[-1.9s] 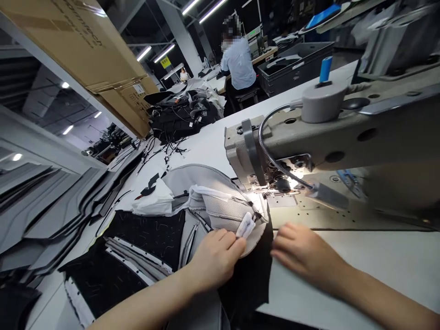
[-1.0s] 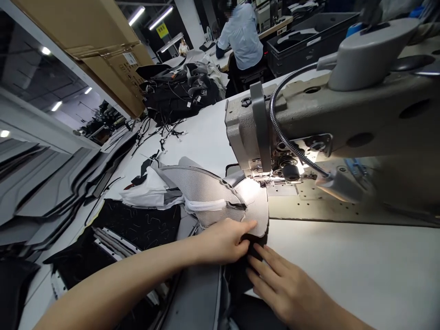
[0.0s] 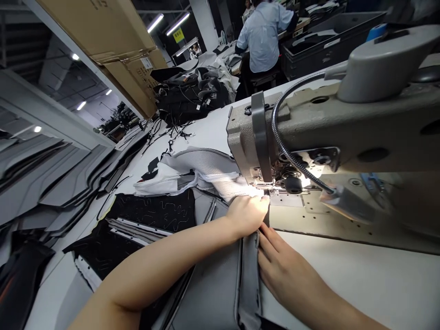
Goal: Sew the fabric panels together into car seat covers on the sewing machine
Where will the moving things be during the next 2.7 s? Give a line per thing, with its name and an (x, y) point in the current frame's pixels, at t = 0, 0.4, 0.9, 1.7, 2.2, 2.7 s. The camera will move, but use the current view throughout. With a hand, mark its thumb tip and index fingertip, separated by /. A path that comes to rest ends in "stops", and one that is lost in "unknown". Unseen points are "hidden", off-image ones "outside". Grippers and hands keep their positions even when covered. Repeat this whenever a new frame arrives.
black and grey car seat cover with orange stripe: (199, 215) (198, 218) (196, 214) (201, 213) (202, 206) (203, 205)
left hand: (261, 207)/(263, 205) (271, 241)/(264, 203) (241, 230)/(258, 211) (254, 218)/(260, 222) (254, 217)/(266, 207) (255, 214)/(263, 208)
right hand: (259, 264)/(249, 246) outside/(225, 301) (258, 259)/(243, 245) (242, 257)/(240, 233) (247, 241)/(245, 239) (248, 237)/(248, 238)

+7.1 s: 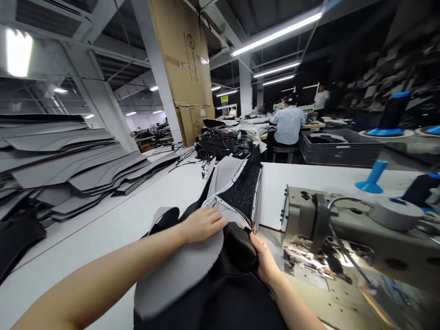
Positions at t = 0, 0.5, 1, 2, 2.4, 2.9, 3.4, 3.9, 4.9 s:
black and grey car seat cover with orange stripe: (220, 243) (225, 265) (232, 266) (230, 249) (229, 249) (234, 250) (231, 251) (232, 254) (229, 250)
left hand: (215, 226)/(222, 224) (238, 272)/(239, 229) (246, 235)/(253, 214) (264, 269)/(278, 266) (270, 271)/(281, 277) (279, 276)/(289, 278) (285, 279)/(288, 276) (288, 282)/(290, 275) (287, 282)/(287, 280)
right hand: (248, 233)/(240, 242) (263, 253)/(261, 237) (256, 270)/(260, 244) unknown

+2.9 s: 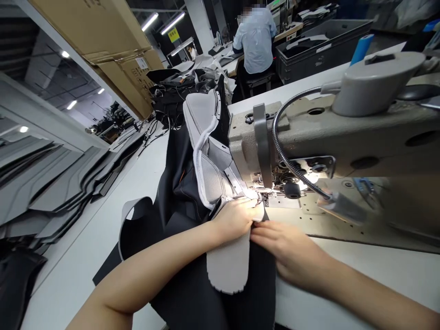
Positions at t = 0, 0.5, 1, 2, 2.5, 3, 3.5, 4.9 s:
left hand: (251, 217)/(261, 214) (255, 218)/(260, 212) (258, 219)/(262, 211) (258, 219)/(260, 216) (259, 216)/(262, 212) (262, 212)/(265, 209) (263, 211)/(264, 208) (271, 229)/(266, 210)
right hand: (272, 251)/(252, 237) (263, 207)/(263, 205) (265, 204)/(269, 210) (271, 212)/(268, 211) (273, 248)/(255, 239) (285, 238)/(265, 231) (285, 235)/(265, 229) (283, 286)/(263, 286)

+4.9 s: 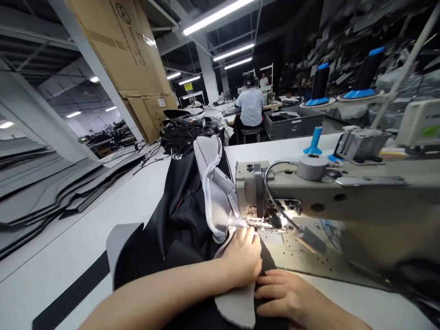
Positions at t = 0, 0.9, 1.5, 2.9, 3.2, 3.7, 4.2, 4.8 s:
black and grey car seat cover with orange stripe: (199, 238) (203, 224) (207, 218) (212, 203) (159, 243) (193, 252) (192, 241) (192, 236)
left hand: (262, 261)/(257, 243) (242, 257)/(257, 238) (253, 264)/(257, 233) (169, 251)/(181, 241) (166, 329)/outside outside (275, 279)/(278, 272) (243, 253)/(240, 259)
right hand: (273, 318)/(255, 320) outside/(221, 323) (225, 295)/(217, 286) unknown

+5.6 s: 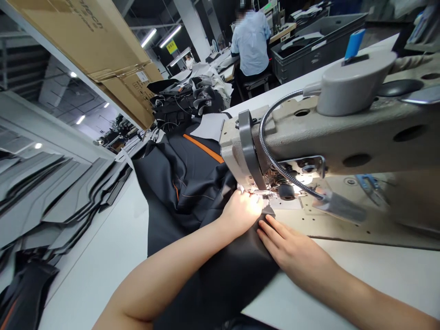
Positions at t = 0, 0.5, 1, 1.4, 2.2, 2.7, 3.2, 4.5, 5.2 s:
black and grey car seat cover with orange stripe: (196, 211) (198, 205) (197, 205) (195, 209) (191, 204) (191, 206) (191, 197) (196, 205) (195, 203)
left hand: (260, 205)/(262, 203) (262, 207)/(264, 206) (267, 215)/(263, 213) (259, 237)/(256, 237) (250, 221)/(256, 221) (251, 222)/(255, 222) (253, 218)/(252, 217) (263, 209)/(262, 210) (264, 206)/(260, 209)
right hand: (277, 249)/(260, 231) (259, 253)/(249, 227) (267, 237)/(253, 221) (272, 216)/(268, 204) (274, 203)/(266, 201) (276, 202)/(268, 201) (270, 203)/(269, 203) (262, 250)/(249, 230) (263, 238)/(249, 223)

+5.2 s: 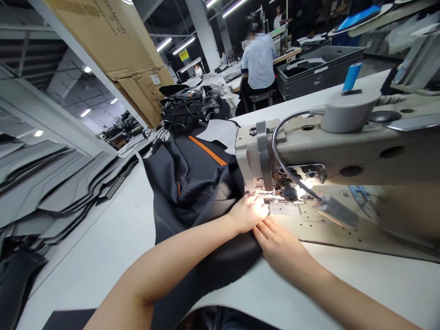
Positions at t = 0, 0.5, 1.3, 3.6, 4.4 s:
black and grey car seat cover with orange stripe: (199, 202) (197, 213) (184, 235) (183, 252) (191, 251)
left hand: (265, 210)/(261, 212) (179, 200)/(177, 201) (188, 189)/(190, 165) (251, 223)/(248, 207) (244, 221)/(265, 209)
right hand: (262, 240)/(250, 224) (265, 235)/(254, 228) (251, 237)/(224, 218) (238, 255)/(235, 254) (265, 260)/(252, 248)

